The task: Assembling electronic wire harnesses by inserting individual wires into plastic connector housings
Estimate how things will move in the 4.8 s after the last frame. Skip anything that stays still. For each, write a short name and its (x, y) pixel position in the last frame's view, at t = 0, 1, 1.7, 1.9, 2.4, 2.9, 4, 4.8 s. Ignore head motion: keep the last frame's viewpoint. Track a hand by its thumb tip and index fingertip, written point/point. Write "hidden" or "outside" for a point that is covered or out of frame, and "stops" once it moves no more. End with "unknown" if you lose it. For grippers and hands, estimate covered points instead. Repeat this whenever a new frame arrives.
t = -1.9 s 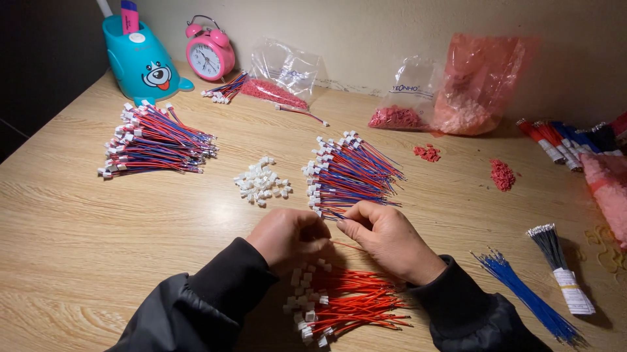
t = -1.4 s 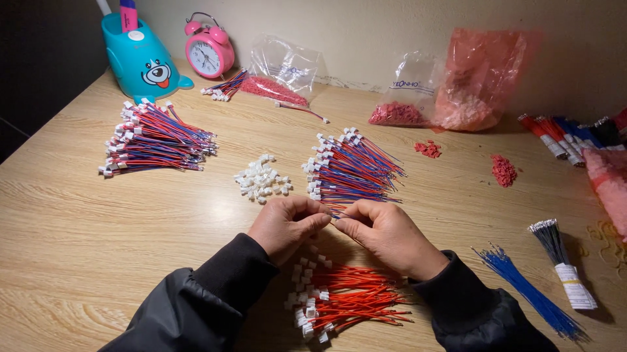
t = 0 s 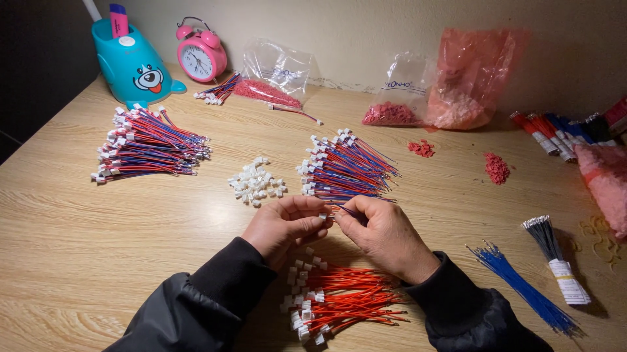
left hand: (324, 220)/(322, 203) (326, 215)/(324, 201) (323, 214)/(322, 198) (323, 214)/(322, 198) (323, 216)/(323, 200) (324, 216)/(325, 200) (329, 215)/(330, 200) (316, 254)/(318, 238)

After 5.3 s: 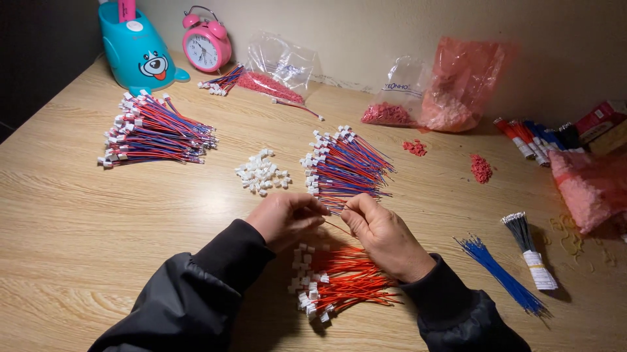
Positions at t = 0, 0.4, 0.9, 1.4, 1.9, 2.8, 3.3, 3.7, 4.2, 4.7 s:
red wire with white connector: (335, 227) (332, 220) (332, 212) (334, 214) (334, 213) (336, 215) (338, 200) (336, 204) hidden hidden
red wire with white connector: hidden hidden hidden hidden hidden hidden (348, 242) (344, 240) (335, 216) (338, 212)
a few thin blue wires: (336, 212) (347, 215) (352, 209) (351, 210) (353, 208) (352, 212) (346, 199) (339, 214) stops
left hand: (324, 221)/(328, 213) (328, 215)/(330, 210) (323, 212)/(328, 202) (325, 213)/(329, 203) (324, 213)/(328, 204) (330, 213)/(333, 204) (322, 210)/(323, 188) (325, 230)/(326, 224) (327, 218)/(328, 207) (328, 217)/(327, 205)
right hand: (345, 211)/(345, 218) (343, 220)/(340, 223) (344, 215)/(342, 218) (345, 214)/(345, 219) (347, 215)/(346, 217) (341, 216)/(341, 218) (355, 195)/(346, 196) (346, 214)/(341, 216) stops

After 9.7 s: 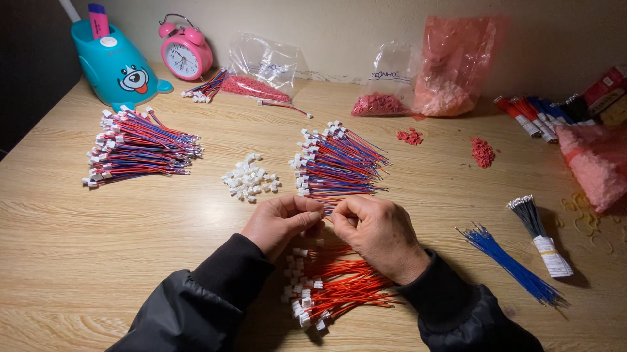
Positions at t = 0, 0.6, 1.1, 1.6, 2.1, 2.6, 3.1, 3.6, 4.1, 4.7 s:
red wire with white connector: (327, 217) (325, 210) (344, 213) (344, 213) (344, 213) (344, 213) (344, 213) (344, 213) hidden hidden
bunch of blue wires: (511, 265) (511, 265) (511, 265) (522, 249) (558, 244) outside outside hidden (584, 296) hidden
left hand: (324, 216)/(322, 205) (321, 210)/(321, 197) (312, 207)/(321, 191) (306, 213)/(316, 200) (368, 238)/(384, 228) (505, 306)/(509, 246) (525, 329)/(512, 255) (530, 327)/(511, 254) (386, 234)/(389, 175) (366, 230)/(365, 187)
right hand: (337, 215)/(337, 222) (337, 207)/(331, 208) (492, 255)/(505, 234) (496, 247)/(508, 257) (520, 240)/(527, 247) (536, 249)/(538, 251) (549, 242)/(546, 252) outside (468, 251)/(448, 258) (355, 243)/(354, 254)

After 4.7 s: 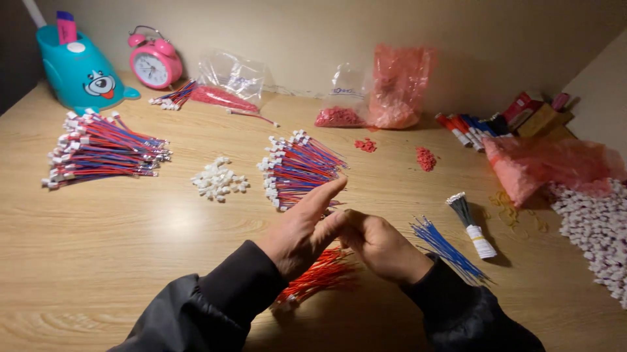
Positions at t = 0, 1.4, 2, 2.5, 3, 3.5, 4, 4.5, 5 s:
red wire with white connector: hidden (326, 219) (316, 204) (324, 208) (314, 205) (313, 204) (315, 207) (356, 209) (333, 213)
bunch of blue wires: hidden (343, 209) (342, 199) (350, 193) (334, 200) (333, 199) (330, 202) (385, 163) (371, 174)
left hand: (345, 213)/(346, 176) (319, 213)/(321, 213) (312, 204)/(316, 192) (311, 206)/(313, 196) (309, 206)/(312, 197) (310, 206)/(312, 196) (311, 209)/(313, 200) (304, 199)/(307, 191) (316, 204)/(321, 201)
right hand: (336, 229)/(335, 240) (330, 214)/(335, 221) (328, 199)/(327, 209) (338, 192)/(337, 205) (327, 203)/(330, 210) (322, 199)/(324, 207) (323, 205)/(323, 212) (377, 160)/(379, 178) (357, 175)/(355, 187)

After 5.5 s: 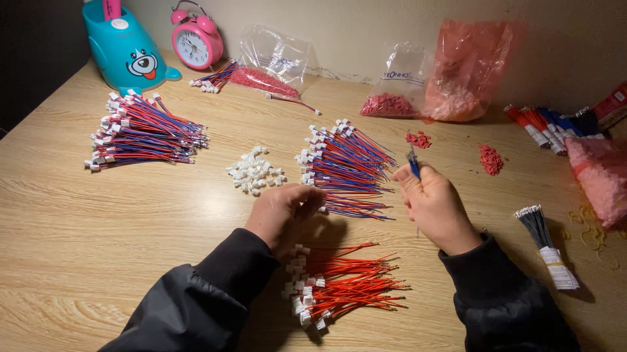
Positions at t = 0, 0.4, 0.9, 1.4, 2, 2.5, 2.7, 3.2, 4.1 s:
red wire with white connector: (345, 249) (345, 249) (345, 249) (345, 249) (345, 249) (333, 255) (332, 259) (342, 235) (337, 219)
bunch of blue wires: (414, 168) (363, 200) (357, 202) (366, 204) (353, 218) (354, 218) (354, 216) (358, 213) (362, 211)
left hand: (318, 203)/(324, 199) (313, 176)/(318, 146) (328, 196)/(337, 177) (336, 212)/(337, 210) (304, 247)/(305, 242) (310, 248)/(311, 241) (315, 250)/(319, 240) (328, 225)/(330, 218) (329, 217)/(327, 204)
right hand: (402, 168)/(395, 181) (356, 200)/(354, 209) (347, 199)/(340, 213) (347, 205)/(346, 209) (329, 218)/(326, 225) (335, 223)/(338, 233) (335, 220)/(333, 226) (336, 217)/(337, 223) (337, 209)/(337, 218)

